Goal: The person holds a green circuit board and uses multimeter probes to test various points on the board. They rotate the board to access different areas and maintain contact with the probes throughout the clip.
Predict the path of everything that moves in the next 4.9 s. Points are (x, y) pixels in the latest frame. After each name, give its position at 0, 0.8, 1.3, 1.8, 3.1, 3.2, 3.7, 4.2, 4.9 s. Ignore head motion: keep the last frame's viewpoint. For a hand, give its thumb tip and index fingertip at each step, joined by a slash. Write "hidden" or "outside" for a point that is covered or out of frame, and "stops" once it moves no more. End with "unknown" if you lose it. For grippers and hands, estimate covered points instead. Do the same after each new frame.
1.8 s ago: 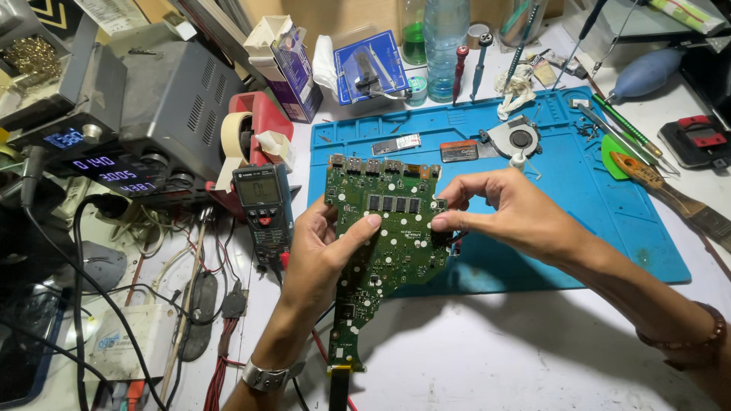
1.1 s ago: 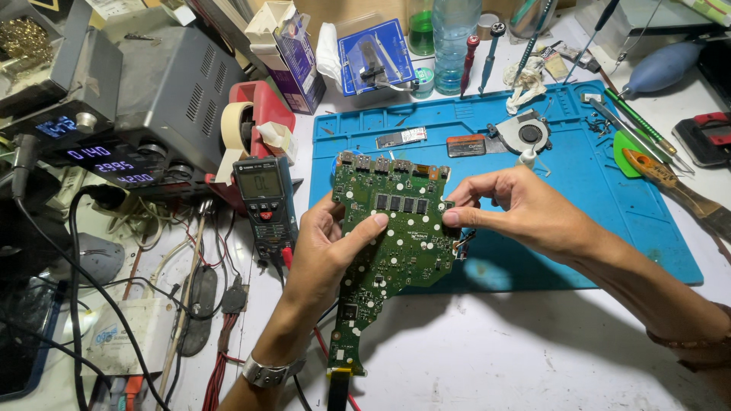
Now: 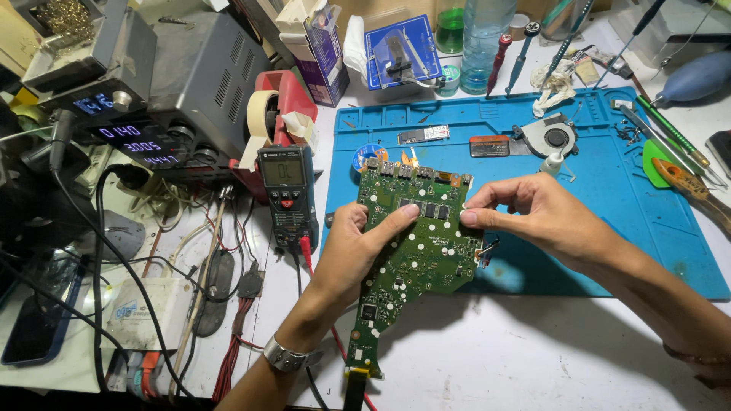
green circuit board: (410, 248) (410, 252) (420, 258) (427, 274) (413, 240) stops
left hand: (417, 208)/(415, 225) (436, 208)/(395, 244) (447, 213)/(424, 240) (434, 203)/(420, 220) (436, 220)/(411, 238) (431, 223)/(411, 240) (437, 225)/(414, 239) (435, 226)/(415, 241) (422, 229)/(418, 236)
right hand: (463, 219)/(461, 227) (458, 221)/(455, 226) (458, 208)/(460, 221) (455, 223)/(464, 233) (471, 231)/(470, 224) (471, 234)/(477, 230) (469, 236)/(475, 236) (468, 238)/(473, 237) (462, 255)/(474, 253)

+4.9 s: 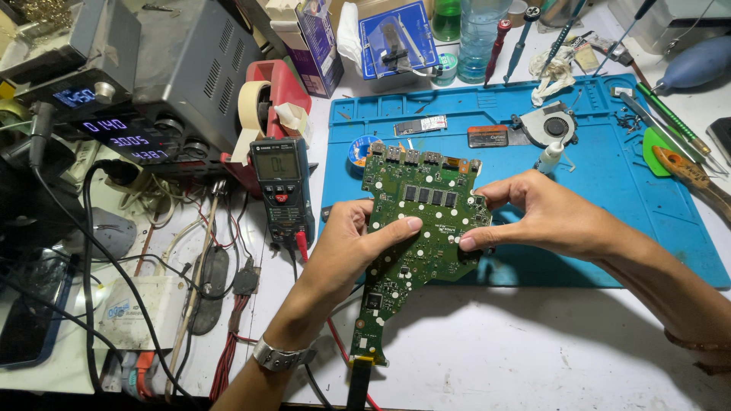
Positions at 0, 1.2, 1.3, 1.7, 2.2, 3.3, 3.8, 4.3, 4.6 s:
green circuit board: (415, 237) (420, 217) stops
right hand: (461, 247)/(473, 245) (472, 207)/(483, 222) (471, 207)/(481, 224) (478, 198)/(489, 213) (470, 228)/(475, 217) (463, 230)/(467, 221) (468, 224)/(467, 216) (462, 236)/(463, 213) (460, 232)/(461, 210)

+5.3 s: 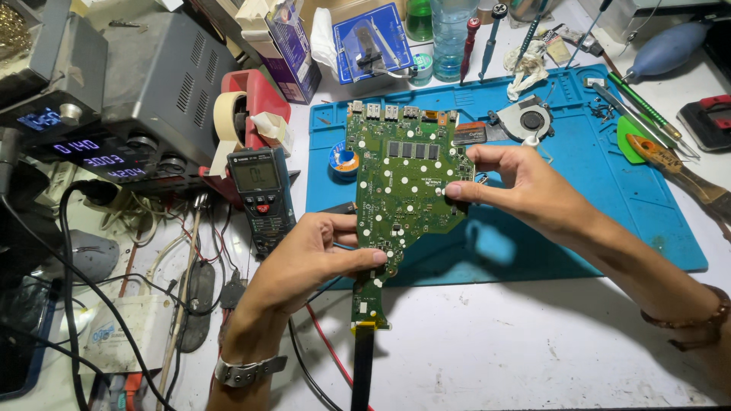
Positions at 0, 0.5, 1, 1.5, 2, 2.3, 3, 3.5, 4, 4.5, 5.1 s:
green circuit board: (400, 198) (340, 205) (314, 265) (274, 298) (275, 302) (274, 298) (298, 293) (312, 281) (339, 296) (381, 280) (420, 283)
left hand: (387, 260)/(393, 237) (368, 276)/(367, 258) (361, 321)/(356, 309) (347, 334)/(325, 303) (354, 294)/(343, 283) (359, 294)/(339, 281) (376, 299)/(364, 342) (376, 292)/(372, 310) (359, 318)/(368, 371) (328, 334)/(326, 309) (387, 316)/(380, 292)
right hand: (447, 192)/(453, 187) (486, 153)/(474, 165) outside (478, 382)/(494, 384) (426, 325)/(417, 297) (427, 307)/(422, 305) (431, 299)/(431, 290) (432, 276)/(433, 286) (413, 298)/(395, 277) (415, 279)/(434, 274) (414, 265)/(454, 249)

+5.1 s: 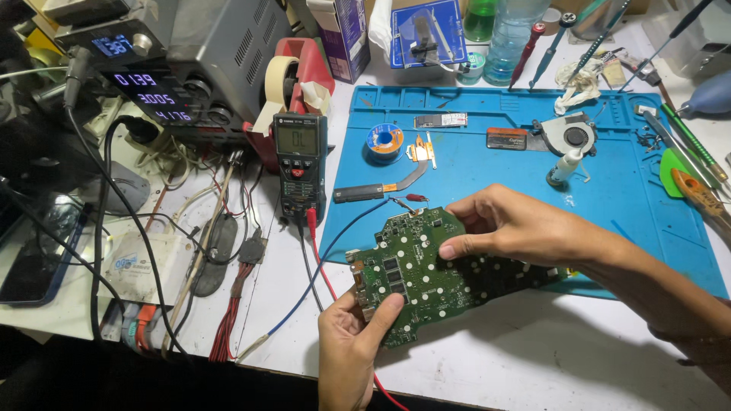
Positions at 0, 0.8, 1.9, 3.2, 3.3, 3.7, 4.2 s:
green circuit board: (439, 272) (442, 294) (447, 305) stops
left hand: (401, 297)/(396, 274) (398, 276)/(393, 249) (412, 256)/(409, 249) (403, 251)/(406, 245) (403, 251)/(406, 245) (403, 252)/(406, 245) (399, 246)/(405, 241)
right hand: (436, 253)/(478, 245) (427, 249)/(434, 261) (418, 258)/(425, 265) (403, 258)/(425, 266) stops

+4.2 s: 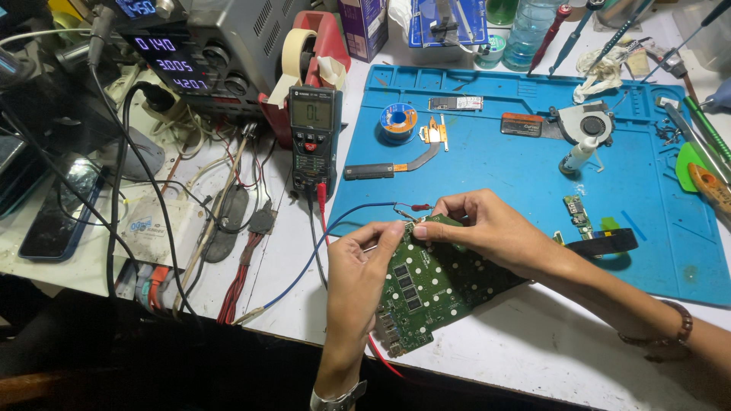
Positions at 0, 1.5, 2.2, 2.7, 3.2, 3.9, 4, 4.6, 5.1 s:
green circuit board: (445, 282) (446, 275) (447, 269) (447, 269) (446, 252) (437, 227) stops
left hand: (405, 221)/(410, 218) (403, 228)/(405, 222) (390, 249)/(396, 240) (388, 252)/(394, 246) (401, 260)/(404, 244) (411, 269)/(415, 260) (411, 268)/(413, 262) (399, 258)/(397, 242) (401, 262)/(401, 242)
right hand: (410, 237)/(429, 247) (413, 229)/(434, 239) (415, 219)/(440, 235) (420, 227)/(439, 239) (429, 213)/(461, 224) (445, 217)/(473, 225) (445, 218)/(473, 225) (454, 229)/(496, 224) (446, 220)/(481, 225)

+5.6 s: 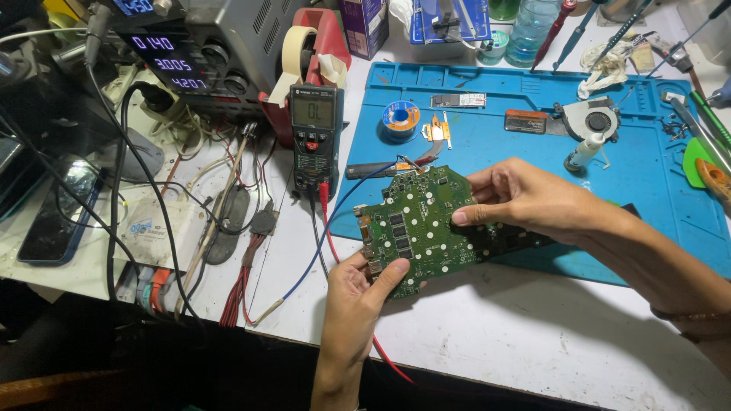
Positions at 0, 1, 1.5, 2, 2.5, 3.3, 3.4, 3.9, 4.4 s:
right hand: (448, 221)/(492, 222) (451, 216)/(463, 216) (449, 214)/(478, 203) (446, 204)/(485, 208) (442, 202)/(498, 202) (442, 194)/(483, 200) (442, 195)/(481, 201) (442, 198)/(470, 195) (436, 209)/(444, 210)

